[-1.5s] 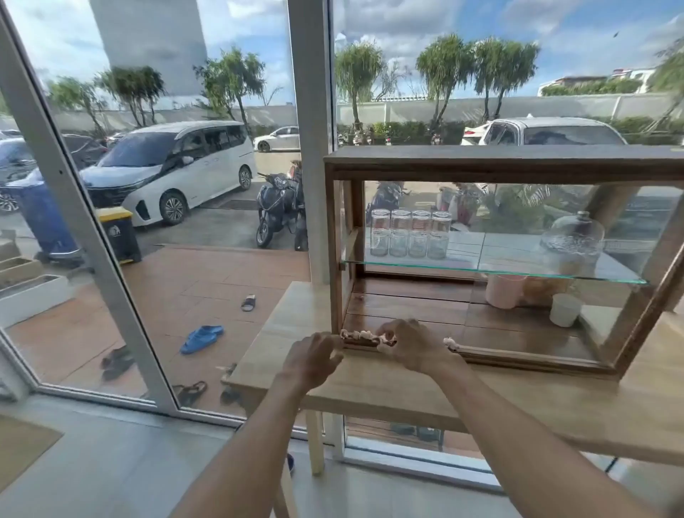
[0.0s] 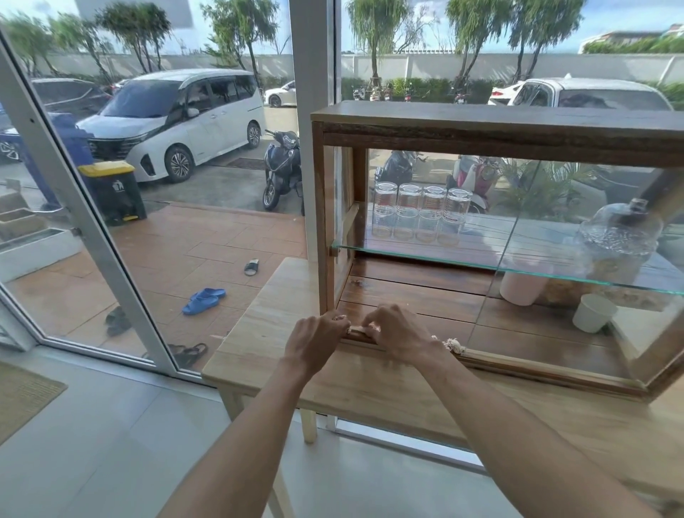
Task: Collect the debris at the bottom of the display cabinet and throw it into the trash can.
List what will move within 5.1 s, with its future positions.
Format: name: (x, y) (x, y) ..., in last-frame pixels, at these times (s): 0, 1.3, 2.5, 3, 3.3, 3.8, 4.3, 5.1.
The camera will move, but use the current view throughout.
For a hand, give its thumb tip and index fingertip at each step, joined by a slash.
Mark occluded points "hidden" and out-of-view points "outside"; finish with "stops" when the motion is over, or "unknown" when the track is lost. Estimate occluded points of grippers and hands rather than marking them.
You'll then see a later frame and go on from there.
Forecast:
crumpled white paper scrap: (347, 326) (358, 319) (224, 382) (153, 517) outside outside outside outside
crumpled white paper scrap: (367, 329) (372, 327) (253, 364) (194, 478) outside outside outside outside
left hand: (336, 330)/(339, 331) (344, 319)/(354, 318) (208, 398)/(211, 394) outside outside outside outside outside
right hand: (366, 327)/(360, 324) (375, 331)/(364, 325) (239, 385)/(238, 374) (155, 499)/(160, 488) outside outside outside outside/(149, 508)

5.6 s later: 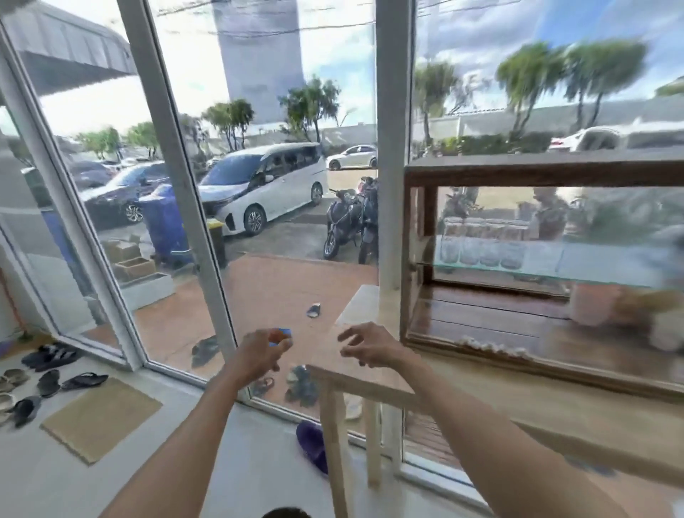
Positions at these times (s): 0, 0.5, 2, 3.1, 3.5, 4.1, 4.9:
crumpled white paper scrap: (470, 344) hidden (471, 335) (461, 330) (446, 327) (387, 343) (243, 508)
crumpled white paper scrap: (489, 348) hidden (484, 341) (478, 338) (477, 336) (419, 337) (284, 497)
left hand: (289, 343)/(289, 346) (423, 346)/(421, 348) (473, 333)/(472, 327) (460, 328)/(461, 327) (447, 330)/(448, 327) (383, 342)/(384, 341) (241, 515)/(246, 510)
right hand: (343, 351)/(340, 341) (470, 343)/(464, 335) (482, 337)/(478, 337) (482, 336)/(476, 338) (478, 338)/(473, 338) (418, 340)/(421, 340) (282, 491)/(286, 495)

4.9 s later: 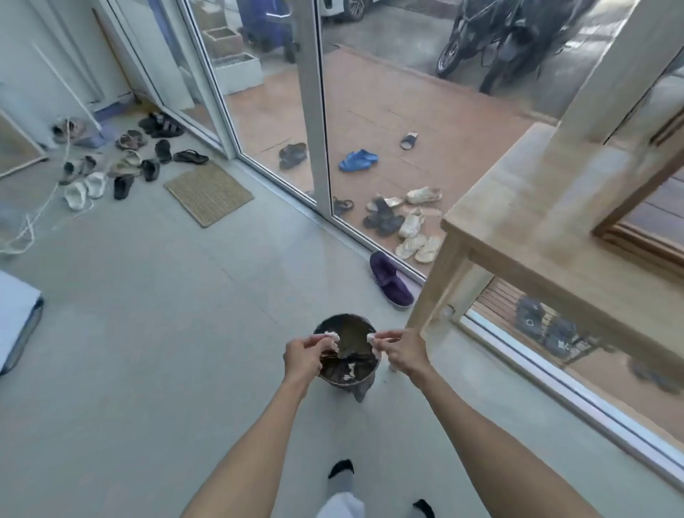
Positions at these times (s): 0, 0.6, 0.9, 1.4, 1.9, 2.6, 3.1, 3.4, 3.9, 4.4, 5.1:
crumpled white paper scrap: (373, 343) (359, 329) (345, 343) hidden hidden hidden hidden hidden hidden hidden hidden
crumpled white paper scrap: outside outside outside outside outside outside outside outside outside outside (611, 262)
crumpled white paper scrap: outside outside outside outside outside outside outside outside outside outside (654, 274)
left hand: (330, 342)/(335, 340) (330, 329)/(332, 328) (322, 329)/(326, 333) (328, 323)/(330, 324) (425, 258)/(421, 259) outside outside outside outside outside (631, 262)/(636, 259)
right hand: (373, 339)/(375, 342) (358, 321)/(361, 324) (364, 330)/(367, 328) (374, 329)/(378, 325) (453, 299)/(453, 285) outside outside outside outside outside (671, 272)/(665, 271)

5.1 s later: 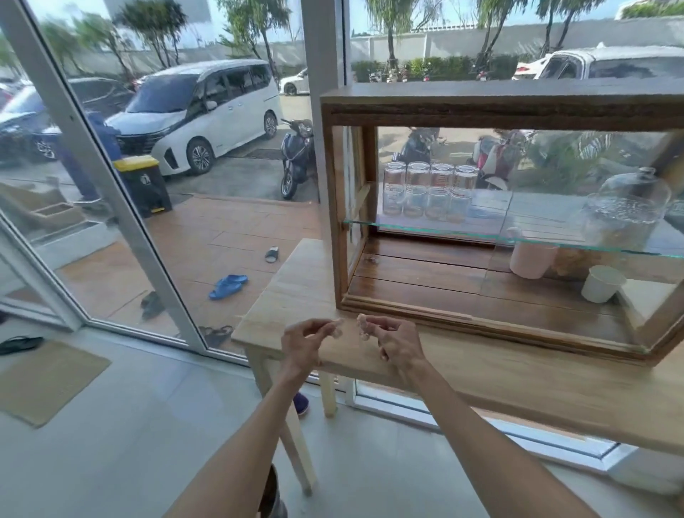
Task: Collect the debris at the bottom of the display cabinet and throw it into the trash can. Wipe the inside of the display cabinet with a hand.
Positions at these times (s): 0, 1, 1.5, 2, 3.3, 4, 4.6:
crumpled white paper scrap: (337, 327) (157, 467) (170, 473) (181, 505) hidden hidden hidden
crumpled white paper scrap: (362, 325) (192, 443) (196, 456) (186, 499) hidden hidden hidden
left hand: (338, 325)/(337, 323) (156, 461)/(155, 468) (173, 465)/(170, 475) (157, 476)/(160, 481) (292, 296)/(292, 299) (404, 347)/(391, 325) (409, 372)/(388, 332)
right hand: (359, 323)/(361, 322) (190, 438)/(194, 439) (194, 452)/(197, 456) (202, 453)/(206, 450) (357, 310)/(357, 300) (545, 324)/(538, 312) (593, 289)/(625, 240)

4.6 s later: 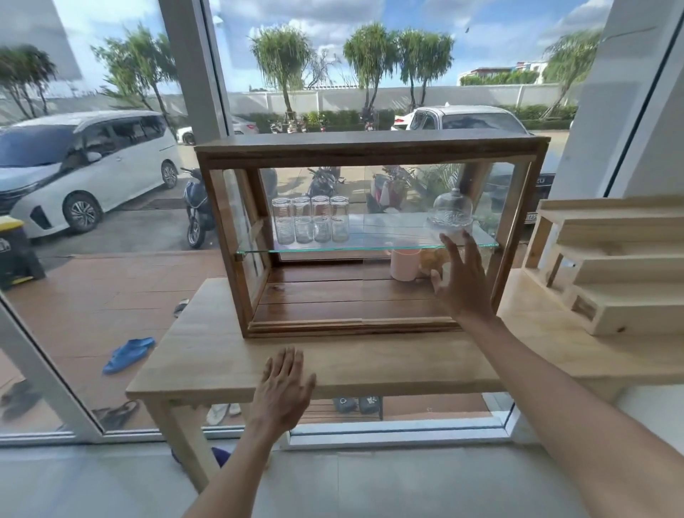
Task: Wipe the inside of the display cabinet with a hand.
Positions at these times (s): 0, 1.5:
right hand: (435, 276)/(445, 237) (425, 266)/(453, 252)

